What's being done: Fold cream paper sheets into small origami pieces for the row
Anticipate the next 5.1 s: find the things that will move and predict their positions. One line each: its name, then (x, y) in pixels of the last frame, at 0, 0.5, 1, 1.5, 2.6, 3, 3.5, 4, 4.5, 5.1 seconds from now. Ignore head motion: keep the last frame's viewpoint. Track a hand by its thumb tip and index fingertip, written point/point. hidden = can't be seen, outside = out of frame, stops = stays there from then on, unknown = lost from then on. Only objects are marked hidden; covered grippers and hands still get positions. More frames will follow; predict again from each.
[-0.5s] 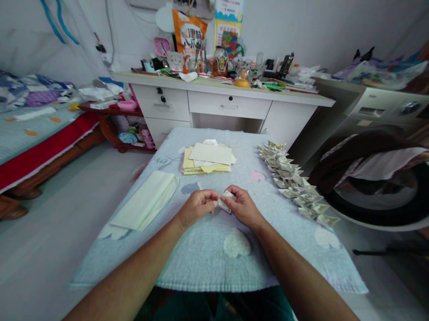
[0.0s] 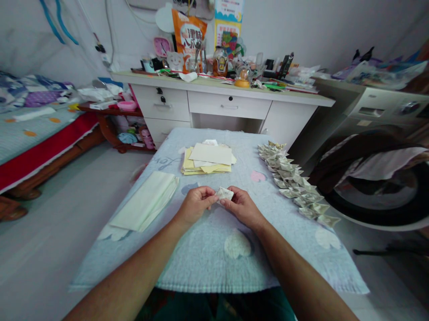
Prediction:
small folded cream paper piece: (225, 194) (226, 200) (224, 206) (223, 205) (222, 202) stops
left hand: (219, 197)/(215, 200) (219, 201)/(221, 201) (218, 206)/(221, 208) (219, 207)/(220, 210) (217, 202)/(216, 206) (217, 202)/(215, 206) (217, 202)/(214, 205) (214, 202)/(213, 207) (212, 198)/(215, 199) (218, 202)/(225, 199)
right hand: (221, 201)/(224, 199) (229, 202)/(226, 203) (233, 206)/(227, 207) (230, 206)/(228, 209) (226, 201)/(229, 203) stops

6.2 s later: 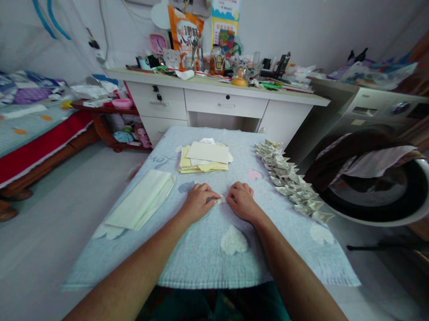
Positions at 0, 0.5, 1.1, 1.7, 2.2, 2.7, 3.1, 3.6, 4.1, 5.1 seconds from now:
right hand: (228, 197)/(229, 200) (229, 197)/(229, 200) (218, 199)/(225, 191) (225, 200)/(225, 187) (228, 200)/(227, 189) (225, 203)/(224, 197) (223, 203)/(223, 198) (222, 200)/(223, 195) stops

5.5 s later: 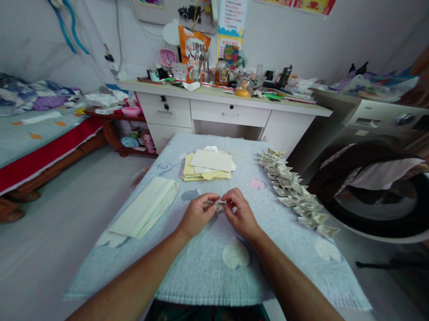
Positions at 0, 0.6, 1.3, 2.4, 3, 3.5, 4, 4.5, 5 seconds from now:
small folded cream paper piece: (220, 205) (218, 201) (220, 205) (221, 207) (221, 207) (228, 215) (228, 220) stops
left hand: (218, 207)/(220, 199) (221, 208)/(218, 193) (224, 209)/(221, 208) (224, 212)/(221, 210) (221, 207)/(217, 203) (223, 220)/(228, 213) (223, 222)/(228, 221) (225, 221)/(226, 223) (225, 221)/(225, 223)
right hand: (226, 208)/(221, 203) (225, 206)/(222, 196) (220, 207)/(222, 206) (220, 206)/(224, 209) (224, 208)/(230, 204) (234, 221)/(231, 214) (231, 225)/(228, 219) (230, 225)/(227, 218) (229, 224)/(226, 221)

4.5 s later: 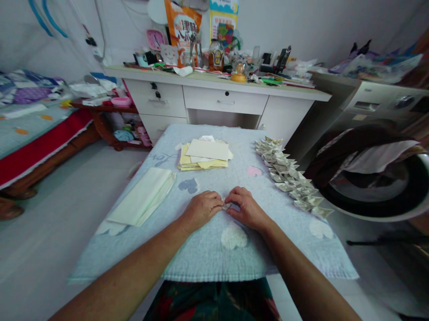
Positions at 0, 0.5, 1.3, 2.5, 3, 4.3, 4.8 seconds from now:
left hand: (223, 207)/(224, 209) (223, 207)/(223, 209) (220, 207)/(222, 207) (222, 206)/(222, 207) (222, 205)/(221, 207) (217, 200)/(217, 203) (221, 202)/(218, 202)
right hand: (228, 210)/(225, 205) (227, 210)/(224, 207) (227, 208)/(225, 208) (228, 204)/(226, 206) (229, 203)/(228, 204) (225, 201)/(228, 203) (226, 201)/(228, 203)

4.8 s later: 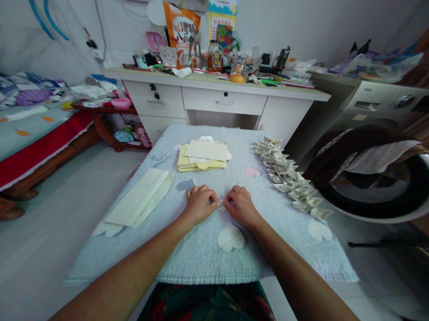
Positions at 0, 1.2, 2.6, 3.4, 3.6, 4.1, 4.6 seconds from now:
small folded cream paper piece: (221, 206) (222, 203) (222, 201) (223, 202) (224, 202) (224, 203) (222, 197)

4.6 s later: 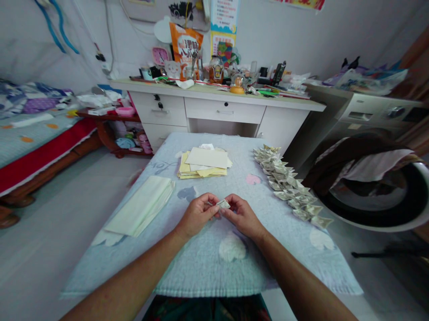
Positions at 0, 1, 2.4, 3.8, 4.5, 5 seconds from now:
small folded cream paper piece: (223, 205) (224, 209) (220, 211) (224, 215) (222, 214) (224, 211)
left hand: (221, 207)/(219, 205) (221, 209)/(219, 211) (216, 211)/(219, 213) (221, 215)/(222, 218) stops
right hand: (220, 210)/(223, 208) (222, 215)/(222, 213) (228, 214)/(224, 211) (227, 216)/(224, 215) (225, 214)/(222, 215) (229, 213)/(226, 212)

